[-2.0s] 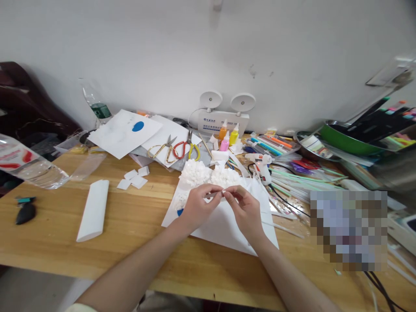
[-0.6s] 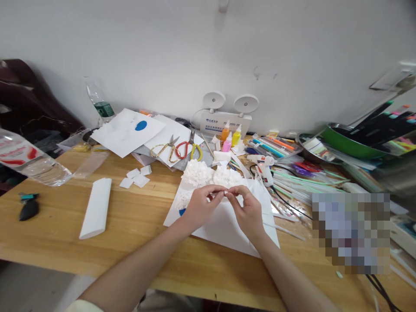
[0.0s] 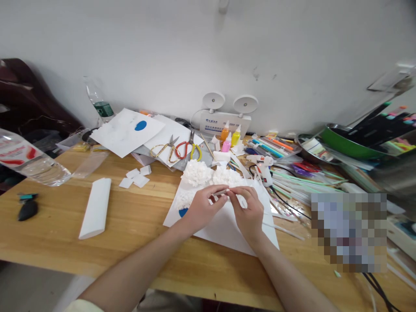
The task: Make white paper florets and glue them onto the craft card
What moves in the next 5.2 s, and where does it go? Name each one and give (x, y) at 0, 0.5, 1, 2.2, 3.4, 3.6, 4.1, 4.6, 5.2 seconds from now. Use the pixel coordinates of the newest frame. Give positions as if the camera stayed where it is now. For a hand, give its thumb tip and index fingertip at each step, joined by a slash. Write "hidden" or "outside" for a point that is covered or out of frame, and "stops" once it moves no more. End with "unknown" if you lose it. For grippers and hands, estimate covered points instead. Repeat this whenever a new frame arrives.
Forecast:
right hand: (231, 193)/(230, 191) (228, 194)/(227, 196) (230, 196)/(230, 194) (228, 195)/(227, 195) (232, 193)/(231, 193) (233, 193)/(232, 193) (232, 194)/(231, 194) (232, 194)/(233, 196) (232, 193)/(226, 200)

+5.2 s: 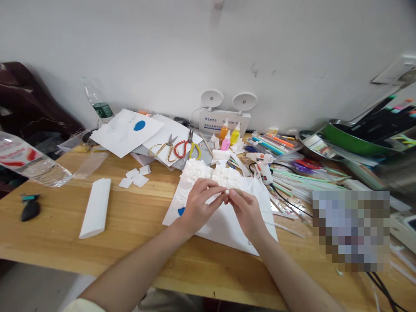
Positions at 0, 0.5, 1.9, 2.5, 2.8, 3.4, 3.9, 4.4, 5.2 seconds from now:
white hot glue gun: (265, 161) (265, 161) (265, 161) (265, 161) (263, 159) (282, 164) (256, 180) (254, 185) (255, 186)
small white paper floret: (227, 192) (228, 192) (228, 190) (220, 188) (216, 186) (211, 179) (213, 179) (216, 182) (217, 182)
left hand: (224, 195)/(228, 190) (224, 196)/(229, 191) (228, 195)/(228, 193) (221, 191)/(221, 192) (219, 190)/(215, 193) (211, 182)/(211, 183) (214, 182)/(214, 183) (216, 183)/(215, 184) (218, 184)/(218, 185)
right hand: (230, 191)/(224, 199) (231, 190)/(225, 198) (232, 193)/(232, 195) (263, 173)/(267, 173) (257, 169)/(264, 170) (266, 179)/(265, 180) (250, 200)/(252, 205) (246, 205)/(248, 211) (247, 206)/(251, 211)

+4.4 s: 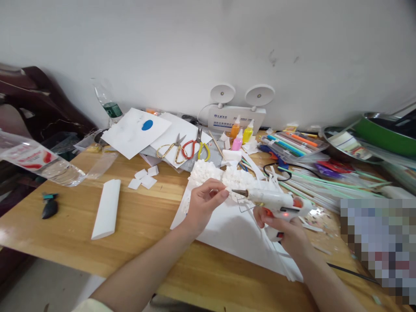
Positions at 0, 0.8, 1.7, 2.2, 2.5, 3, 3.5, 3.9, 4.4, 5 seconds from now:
white hot glue gun: (276, 200) (278, 201) (279, 201) (278, 202) (279, 200) (281, 200) (281, 201) (281, 200) (288, 187) (280, 162)
small white paper floret: (228, 190) (230, 191) (230, 190) (229, 189) (230, 190) (230, 190) (230, 189) (230, 190) (227, 188) (221, 185)
right hand: (262, 217)/(265, 223) (264, 217)/(268, 223) (265, 218)/(269, 223) (265, 219)/(269, 223) (266, 218)/(270, 223) (265, 217)/(269, 224) (265, 215)/(262, 220) (265, 215)/(262, 219) (272, 198)/(268, 194) (271, 167)/(276, 166)

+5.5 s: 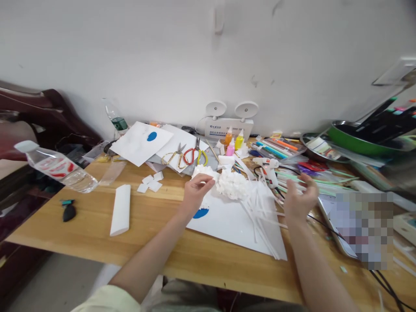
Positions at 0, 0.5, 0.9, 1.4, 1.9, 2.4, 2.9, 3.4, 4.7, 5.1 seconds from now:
small white paper floret: (214, 179) (199, 200) (206, 204) (208, 205) (210, 204) (208, 204) stops
left hand: (213, 182)/(214, 182) (195, 203)/(200, 205) (202, 207)/(206, 208) (202, 206)/(206, 208) (205, 208)/(207, 209) (202, 206)/(207, 209) (206, 210)/(206, 204) (206, 206)/(205, 205) (205, 205)/(205, 203) (208, 207)/(205, 203)
right hand: (289, 179)/(300, 173) (297, 182)/(306, 174) (301, 183)/(307, 175) (303, 182)/(308, 175) (304, 182)/(308, 174) (303, 182)/(306, 174) (301, 183)/(304, 175) stops

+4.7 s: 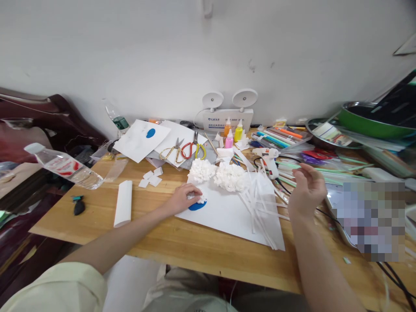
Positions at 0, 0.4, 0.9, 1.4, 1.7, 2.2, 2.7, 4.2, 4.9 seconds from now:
left hand: (201, 198)/(202, 196) (204, 199)/(201, 196) (201, 196)/(202, 196) (205, 200)/(202, 195) (203, 201)/(202, 196) (202, 201)/(202, 196) (202, 201)/(202, 197) (191, 216)/(191, 189) (186, 208)/(189, 192)
right hand: (298, 172)/(302, 164) (298, 172)/(302, 165) (296, 172)/(300, 164) (296, 172)/(299, 164) (296, 172)/(300, 164) (299, 172)/(302, 164) (301, 172)/(304, 165) (264, 194)/(266, 194) (267, 215)/(266, 214)

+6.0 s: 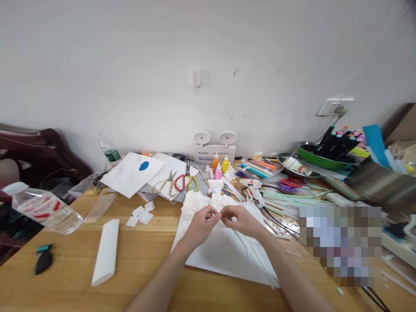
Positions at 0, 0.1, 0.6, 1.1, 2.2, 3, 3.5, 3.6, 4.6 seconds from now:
thin white paper strip: (233, 229) (235, 235) (235, 240) (238, 237) (237, 237) (228, 222) (223, 218) stops
left hand: (220, 213)/(218, 219) (217, 215)/(216, 222) (219, 226)/(218, 234) (219, 220)/(219, 229) (219, 219)/(223, 223) (221, 220)/(225, 222) stops

